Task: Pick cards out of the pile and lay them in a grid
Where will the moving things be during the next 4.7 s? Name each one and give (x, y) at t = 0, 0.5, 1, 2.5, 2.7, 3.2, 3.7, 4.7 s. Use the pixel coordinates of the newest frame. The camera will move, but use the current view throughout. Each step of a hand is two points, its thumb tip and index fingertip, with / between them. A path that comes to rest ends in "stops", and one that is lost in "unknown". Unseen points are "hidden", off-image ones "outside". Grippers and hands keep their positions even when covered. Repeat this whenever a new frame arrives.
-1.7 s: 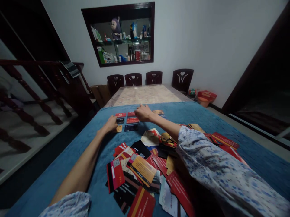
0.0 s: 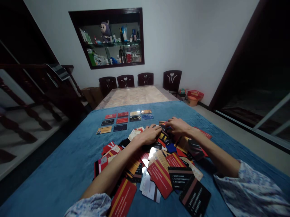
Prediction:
left hand: (154, 138)/(163, 132) (152, 138)/(156, 136) (153, 137)/(154, 135) (148, 132)/(151, 135) (147, 131)/(151, 133) (148, 131)/(153, 131) (149, 131)/(154, 128) (149, 133)/(151, 126)
right hand: (168, 131)/(166, 129) (164, 133)/(161, 132) (164, 136)/(160, 133) (164, 130)/(161, 132) (165, 129)/(159, 129) (165, 128)/(159, 125) (163, 130)/(158, 125) (162, 131)/(158, 124)

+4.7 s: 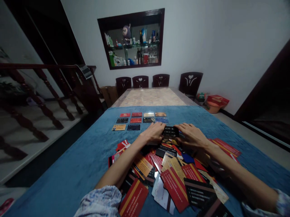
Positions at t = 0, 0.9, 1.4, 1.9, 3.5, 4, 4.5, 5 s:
black card with white text: (170, 131) (157, 132) (142, 129) (128, 125) (122, 120) stops
left hand: (162, 136)/(166, 129) (149, 136)/(152, 132) (135, 134)/(139, 129) (123, 130)/(127, 126) (116, 125)/(120, 123) (117, 125)/(122, 122) (117, 124)/(122, 122) (116, 123)/(121, 120)
right hand: (177, 137)/(173, 128) (162, 137)/(162, 130) (148, 135)/(148, 128) (134, 130)/(135, 124) (127, 123)/(127, 120) (126, 124)/(126, 119) (126, 124)/(126, 120) (130, 120)/(129, 118)

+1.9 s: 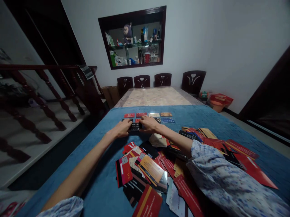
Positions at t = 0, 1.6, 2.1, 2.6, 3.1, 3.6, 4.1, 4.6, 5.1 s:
black card with white text: (135, 126) (127, 121) stops
left hand: (128, 131)/(133, 127) (121, 125)/(125, 124) (122, 126)/(126, 122) (121, 125)/(126, 123) (121, 123)/(125, 121) (121, 124)/(124, 121) unknown
right hand: (140, 131)/(141, 125) (132, 124)/(132, 121) (131, 124)/(130, 120) (131, 125)/(130, 121) (135, 120)/(134, 118) (150, 116)/(149, 118) (166, 121)/(166, 123) (183, 129)/(182, 131) (178, 136)/(176, 137)

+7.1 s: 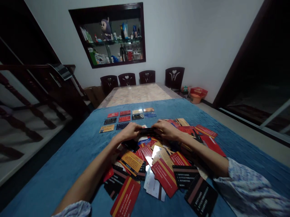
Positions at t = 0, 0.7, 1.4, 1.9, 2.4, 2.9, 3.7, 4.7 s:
black card with rows of white text: (146, 131) (147, 129) (147, 129) (147, 129) (145, 127) (134, 124) (113, 122) (109, 122)
left hand: (138, 132)/(141, 135) (139, 132)/(144, 125) (141, 134)/(145, 126) (141, 134)/(145, 126) (139, 132)/(142, 125) (129, 131)/(131, 125) (110, 128)/(113, 121) (105, 127)/(108, 124)
right hand: (156, 130)/(151, 130) (155, 131)/(148, 124) (153, 134)/(149, 124) (153, 134)/(149, 124) (151, 132)/(149, 123) (141, 129)/(139, 121) (119, 126)/(120, 120) (116, 124)/(115, 121)

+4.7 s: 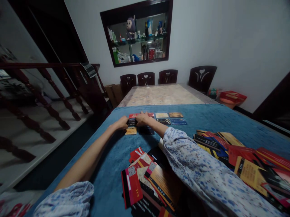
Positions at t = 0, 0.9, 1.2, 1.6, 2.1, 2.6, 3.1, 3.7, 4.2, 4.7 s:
black card with gold lettering: (156, 155) (156, 155) (156, 155) (156, 155) (156, 155) (156, 155) hidden hidden hidden (174, 148)
right hand: (138, 125)/(136, 121) (136, 125)/(135, 121) (137, 124)/(136, 121) (143, 124)/(143, 120) (165, 128)/(163, 127) (177, 141)/(173, 140) (180, 153)/(175, 150) (179, 156)/(174, 146) (179, 153)/(175, 147) (183, 146)/(176, 146)

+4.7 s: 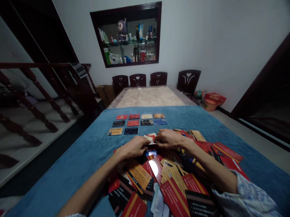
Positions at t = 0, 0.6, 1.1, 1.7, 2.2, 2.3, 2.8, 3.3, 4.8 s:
black card with gold lettering: (153, 146) (150, 140) (151, 138) (151, 138) (151, 139) (151, 139) (150, 138) (149, 135) (147, 121)
left hand: (145, 148)/(149, 151) (143, 142)/(149, 140) (143, 145)/(152, 134) (143, 144)/(152, 134) (144, 145)/(150, 134) (144, 145)/(150, 134) (144, 144)/(149, 135) (143, 141)/(147, 134) (141, 125)/(144, 123)
right hand: (158, 144)/(154, 144) (158, 139)/(154, 139) (158, 137)/(152, 132) (159, 140)/(152, 133) (157, 144)/(152, 133) (157, 144)/(152, 133) (156, 143)/(153, 134) (155, 141)/(153, 132) (152, 125)/(152, 121)

